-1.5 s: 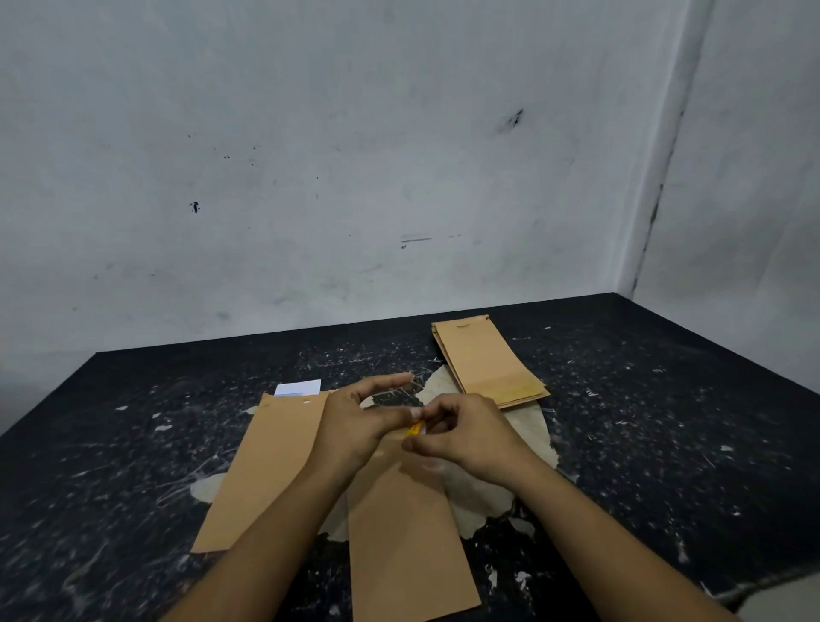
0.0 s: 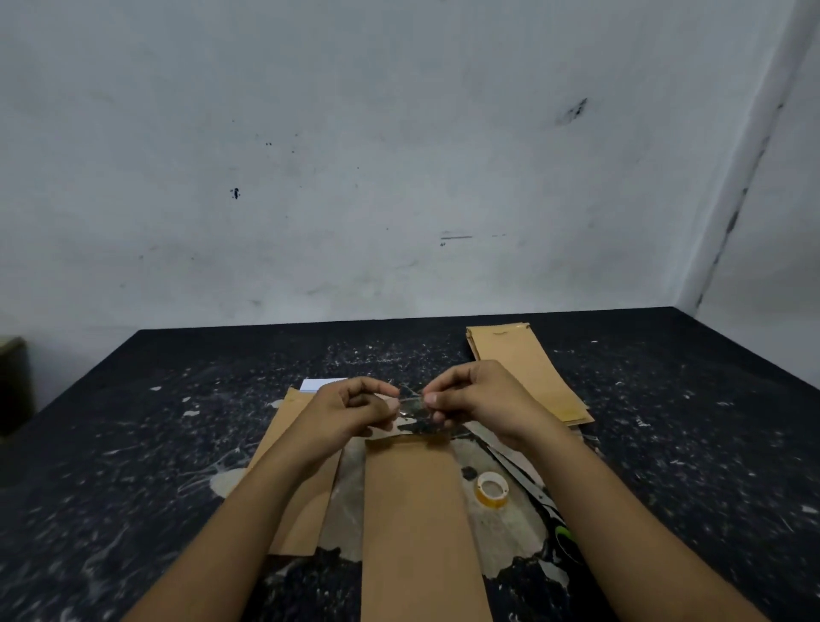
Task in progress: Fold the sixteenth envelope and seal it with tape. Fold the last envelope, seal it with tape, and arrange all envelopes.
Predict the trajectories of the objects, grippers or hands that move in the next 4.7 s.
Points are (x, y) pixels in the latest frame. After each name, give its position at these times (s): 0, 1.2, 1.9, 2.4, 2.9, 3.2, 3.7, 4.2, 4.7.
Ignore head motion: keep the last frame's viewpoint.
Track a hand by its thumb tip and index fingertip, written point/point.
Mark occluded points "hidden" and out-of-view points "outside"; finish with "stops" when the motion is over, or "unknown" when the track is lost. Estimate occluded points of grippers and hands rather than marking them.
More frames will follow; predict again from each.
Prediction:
brown envelope: (418, 526) (420, 542) (431, 545) (433, 541) (440, 521) (445, 526) (420, 466) (525, 364) (524, 374)
brown envelope: (307, 494) (307, 494) (307, 494) (307, 494) (307, 494) (307, 494) (307, 494) (307, 494) (304, 462)
clear tape strip: (410, 401) (407, 437) (412, 453) (417, 447) (416, 425) (423, 430) hidden hidden hidden
left hand: (393, 405)/(398, 395) (389, 437)/(390, 426) (396, 454)/(388, 439) (396, 448)/(394, 444) (405, 430)/(393, 396) (399, 433)/(396, 403) (356, 391)/(349, 370) (311, 398)/(276, 396) (332, 420)/(274, 401)
right hand: (429, 404)/(424, 399) (428, 437)/(426, 440) (431, 451)/(434, 452) (447, 439)/(434, 431) (422, 428)/(430, 400) (454, 431)/(449, 399) (444, 434)/(438, 417) (542, 342)/(540, 338) (541, 357)/(547, 356)

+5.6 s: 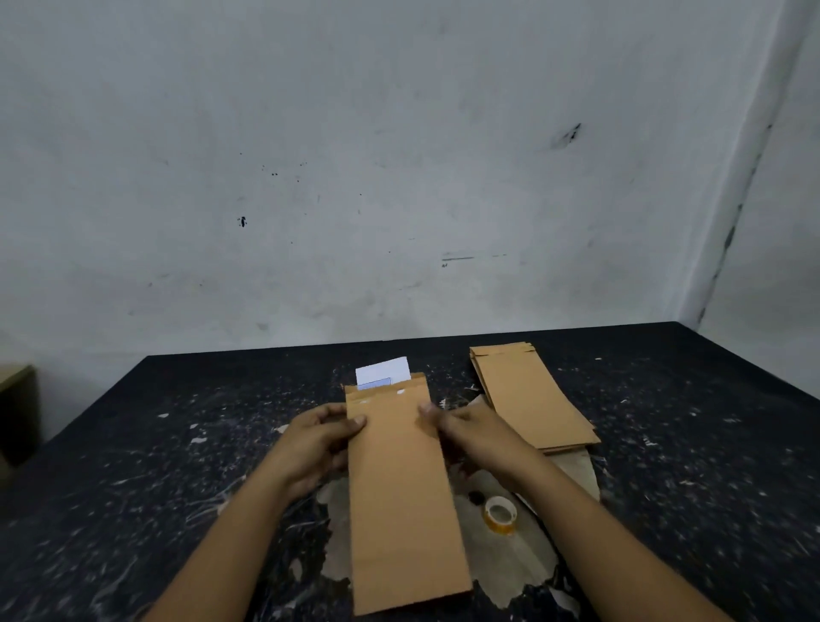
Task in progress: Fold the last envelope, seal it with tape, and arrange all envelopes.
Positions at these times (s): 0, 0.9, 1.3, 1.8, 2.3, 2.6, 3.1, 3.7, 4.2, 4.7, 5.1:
brown envelope: (401, 485) (449, 509) (447, 500) (445, 507) (439, 499) (429, 484) (412, 457) (415, 494) (398, 541) (412, 550) (425, 559)
white paper slip: (383, 373) (364, 415) (362, 412) hidden hidden hidden hidden hidden hidden hidden hidden
left hand: (364, 425)/(365, 416) (384, 436)/(369, 429) (385, 434)/(371, 450) (387, 446)/(373, 466) (385, 440)/(378, 448) (382, 427)/(374, 443) (369, 413)/(361, 433) (363, 422)/(362, 397) (380, 452)/(385, 437) (379, 453)/(391, 442) (388, 461)/(396, 455)
right hand: (421, 404)/(427, 444) (432, 465)/(424, 467) (434, 470)/(425, 462) (441, 473)/(431, 459) (440, 475)/(434, 460) (434, 453)/(431, 426) (402, 505)/(412, 385) (422, 444)/(429, 414) (421, 437)/(415, 423) (427, 436)/(422, 434) (434, 453)/(422, 453)

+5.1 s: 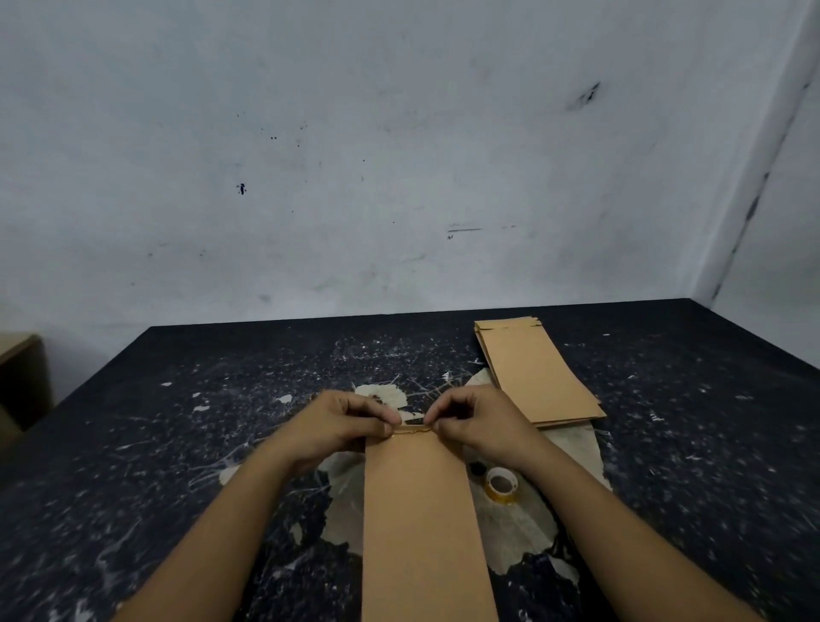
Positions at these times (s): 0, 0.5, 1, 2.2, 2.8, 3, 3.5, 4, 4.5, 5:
brown envelope: (422, 523) (416, 524) (411, 526) (396, 522) stops
yellow tape roll: (501, 483) (501, 483) (501, 483) (508, 486) (431, 410) (429, 409) (415, 419) (418, 424) (407, 430) (406, 441)
left hand: (389, 430)/(397, 425) (390, 442)/(400, 416) (364, 439)/(380, 415) (513, 504)/(518, 475) (417, 413)/(426, 416) (416, 412)/(424, 416) (410, 415)/(407, 432) (423, 426)/(410, 441) (410, 430)/(415, 414) (404, 442)/(442, 425)
right hand: (436, 424)/(423, 423) (415, 428)/(423, 434) (448, 435)/(437, 415) (474, 397)/(472, 393) (446, 389)/(435, 407) (443, 399)/(437, 399) (454, 399)/(458, 407) (477, 389)/(480, 394) (468, 391)/(472, 398) (466, 398)/(469, 405)

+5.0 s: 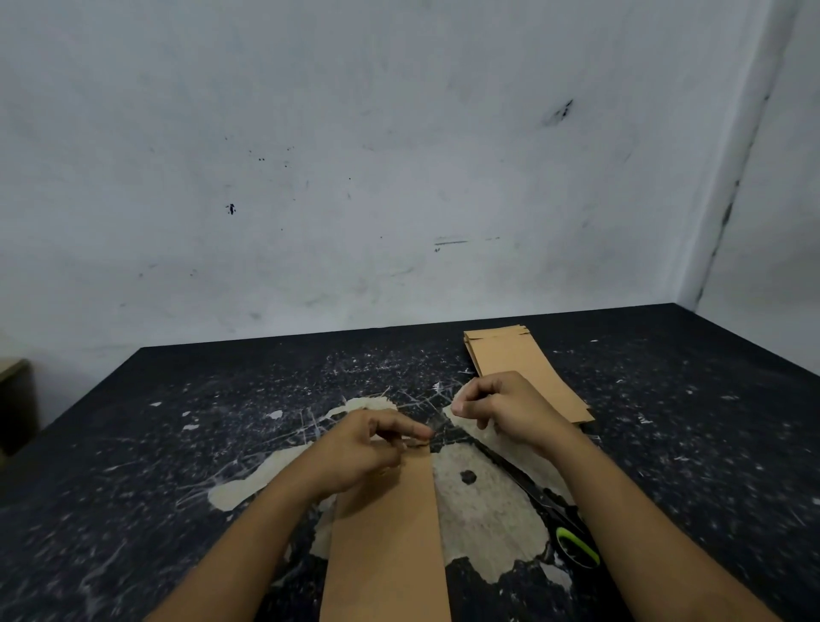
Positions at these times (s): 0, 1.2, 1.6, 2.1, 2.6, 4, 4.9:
yellow tape roll: (395, 451) (420, 486) (413, 484) (406, 469) (411, 477) (405, 482) (432, 450)
green and black scissors: (545, 507) (545, 507) (546, 503) (520, 486) (508, 481) (542, 501) (547, 541)
clear tape strip: (437, 422) (434, 452) (427, 448) (419, 432) (426, 439) (427, 434) (433, 408)
left hand: (393, 452)/(430, 433) (434, 463)/(453, 439) (428, 462)/(447, 430) (415, 451)/(431, 419) (420, 457)/(438, 424) (427, 463)/(438, 411) (435, 442)/(432, 389)
right hand: (454, 407)/(458, 413) (558, 520)/(566, 502) (579, 547)/(566, 514) (560, 523)/(526, 493) (535, 509)/(505, 484) (557, 527)/(559, 505) (418, 471)/(425, 453)

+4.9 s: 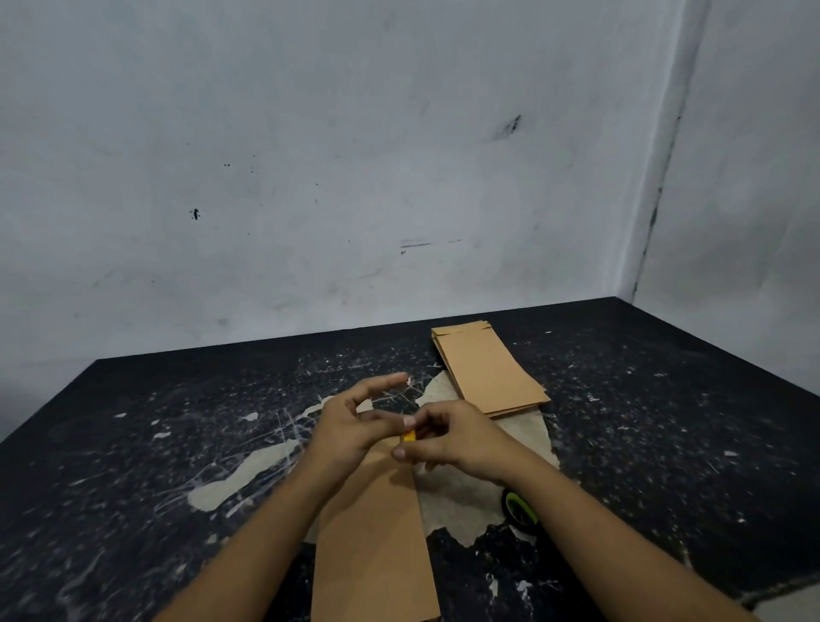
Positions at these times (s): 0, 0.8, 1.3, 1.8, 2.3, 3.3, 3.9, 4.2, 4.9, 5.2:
brown envelope: (372, 539) (372, 539) (372, 539) (372, 539) (372, 539) (373, 532) (376, 533) (377, 534) (377, 529) (374, 497)
yellow tape roll: (409, 435) (423, 441) (447, 459) stops
clear tape strip: (409, 395) (396, 393) (384, 399) (415, 419) (379, 408) (368, 434) (369, 438) (368, 441) (371, 441) (362, 412)
left hand: (412, 425)/(407, 378) (405, 408)/(400, 380) (372, 403)/(383, 389) (397, 418)/(406, 407) (363, 415)/(365, 415) (350, 436)/(355, 435) (346, 443)/(349, 441) (349, 444)/(348, 441) (352, 442)/(341, 440) (351, 415)/(345, 409)
right hand: (398, 453)/(402, 438) (408, 464)/(419, 432) (420, 468)/(433, 439) (424, 432)/(422, 427) (396, 410)/(395, 407) (391, 438)/(386, 444) (391, 436)/(393, 429) (389, 437)/(393, 434) (403, 426)/(398, 417) (368, 409)/(375, 418)

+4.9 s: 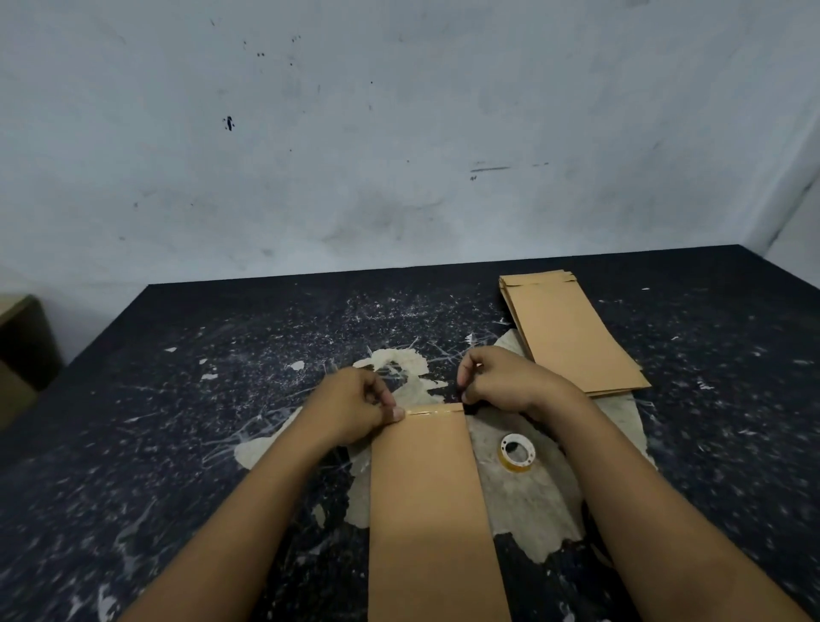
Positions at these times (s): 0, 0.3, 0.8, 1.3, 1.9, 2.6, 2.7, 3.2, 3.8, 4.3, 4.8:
brown envelope: (429, 507) (428, 480) (440, 455) (433, 457) (435, 462) (417, 425) (432, 390) (551, 319) (570, 328) (573, 333) (579, 286)
stack of brown envelopes: (565, 339) (565, 339) (565, 339) (565, 339) (565, 339) (565, 339) (565, 339) (565, 339) (565, 339) (578, 342) (576, 278)
clear tape strip: (427, 412) (419, 384) (417, 359) (428, 365) (424, 367) (399, 323) hidden hidden hidden hidden hidden
left hand: (405, 411)/(393, 407) (406, 386)/(399, 376) (399, 364)/(371, 335) (381, 343)/(374, 328) (412, 368)/(385, 332) (374, 328)/(358, 322) (387, 332)/(372, 330) (511, 314)/(499, 308) (537, 314)/(520, 326) (549, 324)/(530, 326) (557, 269)/(537, 262)
right hand: (464, 398)/(460, 388) (426, 383)/(434, 391) (435, 358)/(456, 334) (461, 363)/(460, 341) (437, 370)/(454, 343) (441, 386)/(445, 378) (459, 355)/(460, 352) (572, 290)/(568, 285) (588, 300)/(596, 307) (576, 294)/(601, 304) (585, 254)/(599, 235)

